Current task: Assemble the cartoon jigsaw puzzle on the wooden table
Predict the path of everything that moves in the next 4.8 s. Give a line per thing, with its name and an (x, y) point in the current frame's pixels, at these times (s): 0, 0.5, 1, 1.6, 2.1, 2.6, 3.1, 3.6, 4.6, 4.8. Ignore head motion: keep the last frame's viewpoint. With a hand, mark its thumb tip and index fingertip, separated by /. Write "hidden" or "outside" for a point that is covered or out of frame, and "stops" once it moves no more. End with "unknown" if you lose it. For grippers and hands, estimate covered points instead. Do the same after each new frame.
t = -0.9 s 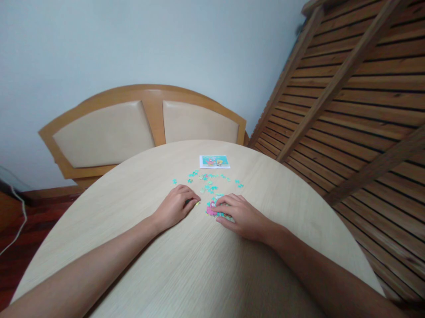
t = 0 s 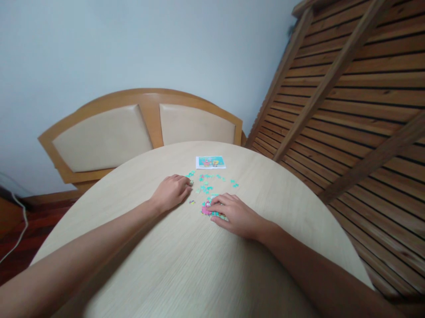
teal and pink puzzle piece: (201, 178) (201, 178) (201, 178) (202, 176) (202, 182) (203, 201) (202, 202) (202, 203) (201, 206) (200, 209)
left hand: (190, 188)/(191, 187) (192, 181)/(194, 180) (195, 181)/(195, 178) (203, 178)/(204, 172) (200, 182)/(201, 178) (202, 201)/(203, 197) (203, 203)/(203, 196) (202, 205)/(205, 197) (202, 208)/(203, 200) (201, 209)/(204, 200)
right hand: (211, 219)/(204, 211) (211, 219)/(204, 211) (211, 219)/(204, 211) (212, 220)/(205, 211) (212, 221)/(205, 212) (213, 229)/(205, 222) stops

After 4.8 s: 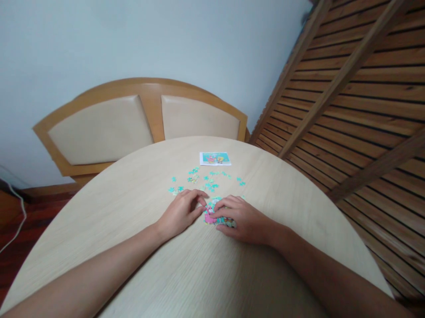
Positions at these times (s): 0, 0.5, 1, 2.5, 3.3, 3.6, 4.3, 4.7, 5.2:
yellow and purple puzzle piece: hidden hidden hidden hidden (194, 201) (194, 201) (199, 214) (205, 219) (207, 219)
left hand: (206, 207)/(209, 198) (203, 215)/(207, 212) (201, 217)/(207, 211) (198, 196)/(201, 190) (194, 204)/(200, 198) (191, 202)/(198, 200) (196, 213)/(200, 219) (206, 216)/(208, 216) (207, 217)/(211, 217)

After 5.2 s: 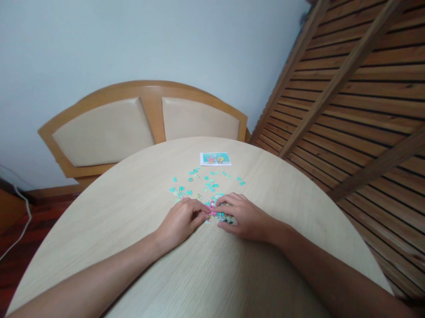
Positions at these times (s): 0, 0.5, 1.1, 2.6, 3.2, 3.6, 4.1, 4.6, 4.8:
left hand: (208, 216)/(212, 216) (199, 202)/(201, 193) (200, 200)/(202, 193) (198, 205)/(205, 202) (203, 208)/(209, 196) (207, 213)/(214, 202) (212, 219)/(217, 209) (206, 220)/(215, 204) (207, 221)/(216, 210)
right hand: (220, 224)/(210, 213) (220, 224)/(210, 212) (219, 235)/(210, 224) (222, 234)/(211, 220) (218, 220)/(214, 212) (221, 225)/(216, 216) (218, 221)/(217, 214) stops

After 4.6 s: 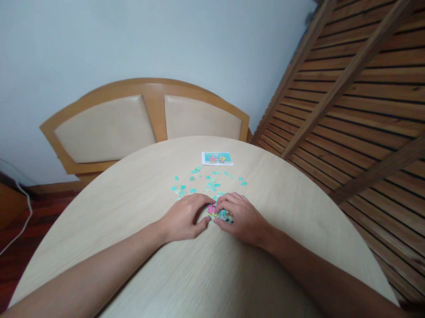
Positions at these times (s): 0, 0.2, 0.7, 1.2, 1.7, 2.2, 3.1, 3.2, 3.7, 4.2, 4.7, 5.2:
pale teal and pink puzzle piece: hidden hidden (183, 197) (183, 197) (183, 197) (185, 198) (195, 208) (196, 207) (205, 197) stops
left hand: (207, 219)/(216, 204) (207, 221)/(217, 209) (208, 221)/(217, 210) (208, 218)/(216, 209) (184, 189)/(186, 183) (185, 198)/(185, 195) (195, 210)/(201, 208) (196, 210)/(202, 206) (203, 197)/(206, 194) (206, 201)/(209, 198) stops
right hand: (216, 219)/(215, 214) (216, 221)/(215, 214) (217, 223)/(216, 216) (217, 226)/(215, 220) (222, 228)/(214, 218) (233, 199)/(229, 197) (225, 218)/(215, 210) (225, 220)/(214, 211) (223, 225)/(213, 216) (223, 225)/(213, 216) (218, 224)/(212, 216) (216, 223)/(209, 215)

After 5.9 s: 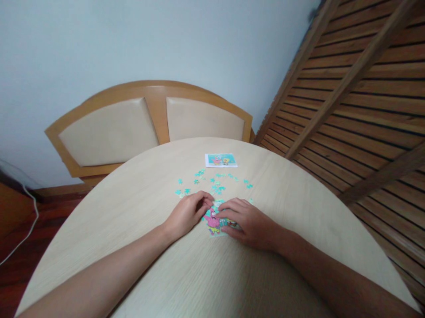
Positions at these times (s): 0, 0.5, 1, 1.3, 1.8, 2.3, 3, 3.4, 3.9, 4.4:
left hand: (210, 206)/(214, 202) (209, 207)/(212, 203) (218, 229)/(218, 220) (223, 245)/(230, 221) (223, 238)/(229, 223) (225, 241)/(232, 227) (204, 199)/(202, 186) (204, 203)/(206, 190) (208, 207)/(215, 195) (219, 238)/(230, 225)
right hand: (222, 228)/(215, 220) (223, 230)/(215, 220) (232, 226)/(219, 215) (250, 196)/(243, 197) (249, 200)/(245, 201) (246, 194)/(242, 190) (244, 195)/(241, 187) (242, 197)/(239, 188) (227, 226)/(218, 207) (227, 222)/(218, 198)

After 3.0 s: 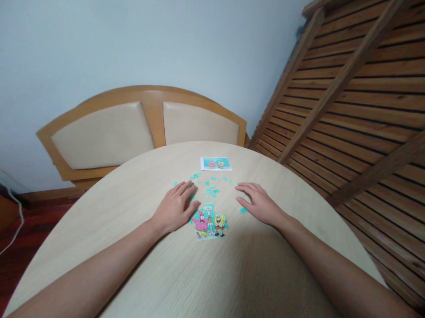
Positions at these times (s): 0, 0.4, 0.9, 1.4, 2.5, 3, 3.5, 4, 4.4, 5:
teal puzzle piece: (243, 211) (243, 211) (243, 211) (243, 211) (243, 211) (227, 217) (226, 217) (225, 218) (225, 217) (227, 224)
left hand: (198, 202)/(197, 189) (198, 205)/(200, 193) (202, 210)/(210, 197) (212, 240)/(223, 226) (211, 233)/(222, 221) (211, 236)/(223, 221) (211, 236)/(223, 220) (210, 235)/(222, 220) (204, 214)/(210, 208) (203, 211)/(206, 202)
right hand: (237, 197)/(235, 189) (236, 199)/(233, 191) (221, 228)/(212, 209) (221, 224)/(212, 201) (230, 216)/(228, 212) (229, 220)/(227, 215) (227, 219)/(227, 218) (227, 220)/(226, 218) (227, 220)/(225, 215) (219, 217)/(214, 197)

